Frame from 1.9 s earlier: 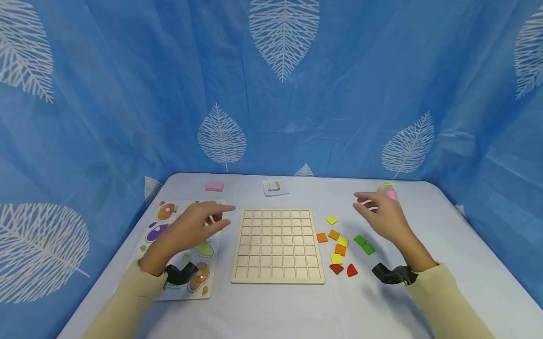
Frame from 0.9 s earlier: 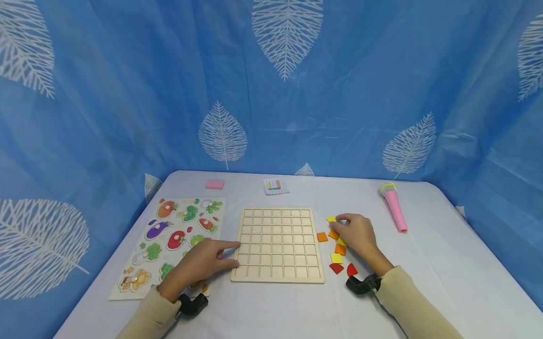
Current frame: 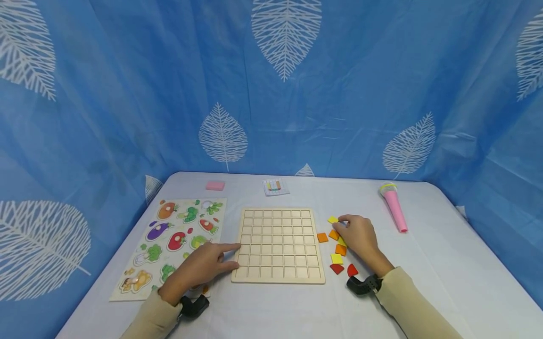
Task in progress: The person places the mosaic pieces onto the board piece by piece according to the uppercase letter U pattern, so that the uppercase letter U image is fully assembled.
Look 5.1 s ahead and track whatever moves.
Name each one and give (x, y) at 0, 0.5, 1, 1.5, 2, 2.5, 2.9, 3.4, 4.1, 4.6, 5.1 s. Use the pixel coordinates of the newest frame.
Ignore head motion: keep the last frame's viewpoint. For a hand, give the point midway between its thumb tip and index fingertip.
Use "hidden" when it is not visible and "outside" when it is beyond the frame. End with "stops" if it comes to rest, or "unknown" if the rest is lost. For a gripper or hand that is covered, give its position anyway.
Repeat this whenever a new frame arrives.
yellow square tile: (333, 219) (333, 220) (333, 220) (331, 218) (312, 214) (292, 216) (280, 219) (267, 219) (259, 220) stops
right hand: (339, 224) (338, 224) (338, 224) (337, 221) (317, 216) (296, 217) (283, 221) (270, 221) (261, 222) stops

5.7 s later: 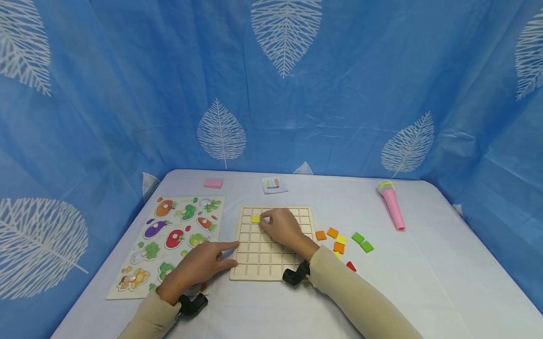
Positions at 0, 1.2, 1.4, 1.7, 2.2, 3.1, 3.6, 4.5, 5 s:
right hand: (261, 220) (318, 239) (329, 249) (340, 258) (341, 258) (339, 260) (339, 260) (340, 258) (340, 253)

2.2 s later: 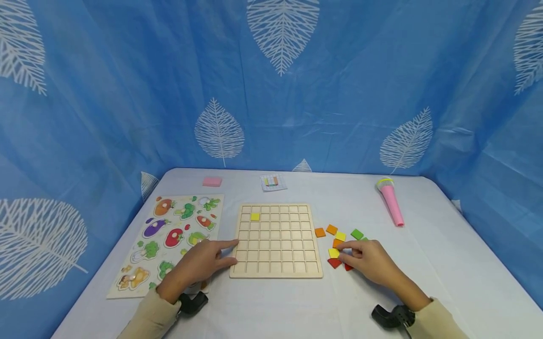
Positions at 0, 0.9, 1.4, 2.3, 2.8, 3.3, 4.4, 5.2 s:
yellow square tile: (333, 253) (334, 253) (333, 253) (334, 252) (333, 248) (327, 245) (289, 233) (264, 226)
right hand: (340, 255) (338, 256) (338, 256) (339, 255) (339, 250) (331, 248) (292, 234) (267, 227)

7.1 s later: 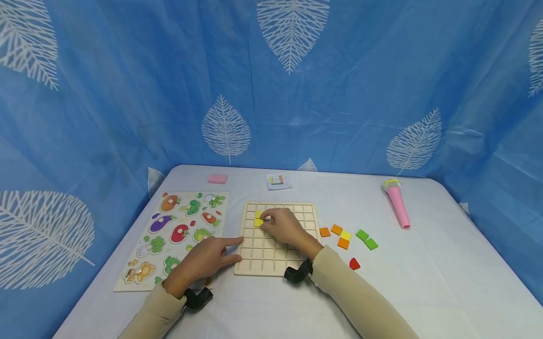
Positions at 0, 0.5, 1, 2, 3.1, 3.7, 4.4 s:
right hand: (261, 224) (261, 224) (267, 226) (336, 234) (352, 238) stops

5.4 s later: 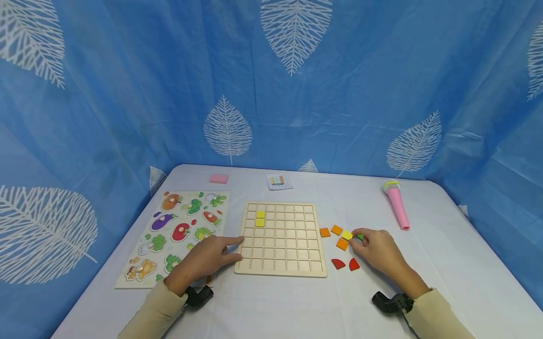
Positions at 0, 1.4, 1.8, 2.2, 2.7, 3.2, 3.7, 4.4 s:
yellow square tile: (347, 235) (300, 230) (284, 230) (270, 233) (260, 232) stops
right hand: (354, 240) (305, 234) (289, 233) (274, 235) (264, 235) stops

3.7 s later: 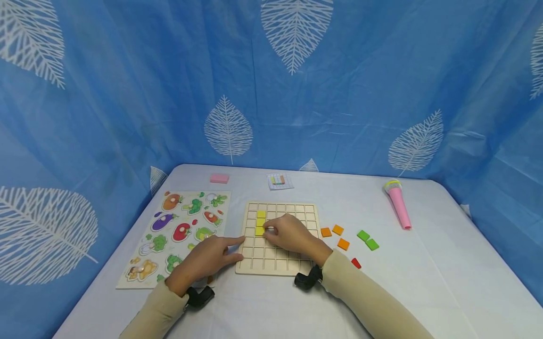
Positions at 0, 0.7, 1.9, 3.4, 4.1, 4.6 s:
red quarter-circle tile: (356, 263) (356, 263) hidden (356, 263) (359, 256) (353, 252)
right hand: (263, 233) (265, 231) (330, 249) (357, 270) (364, 265) (359, 258)

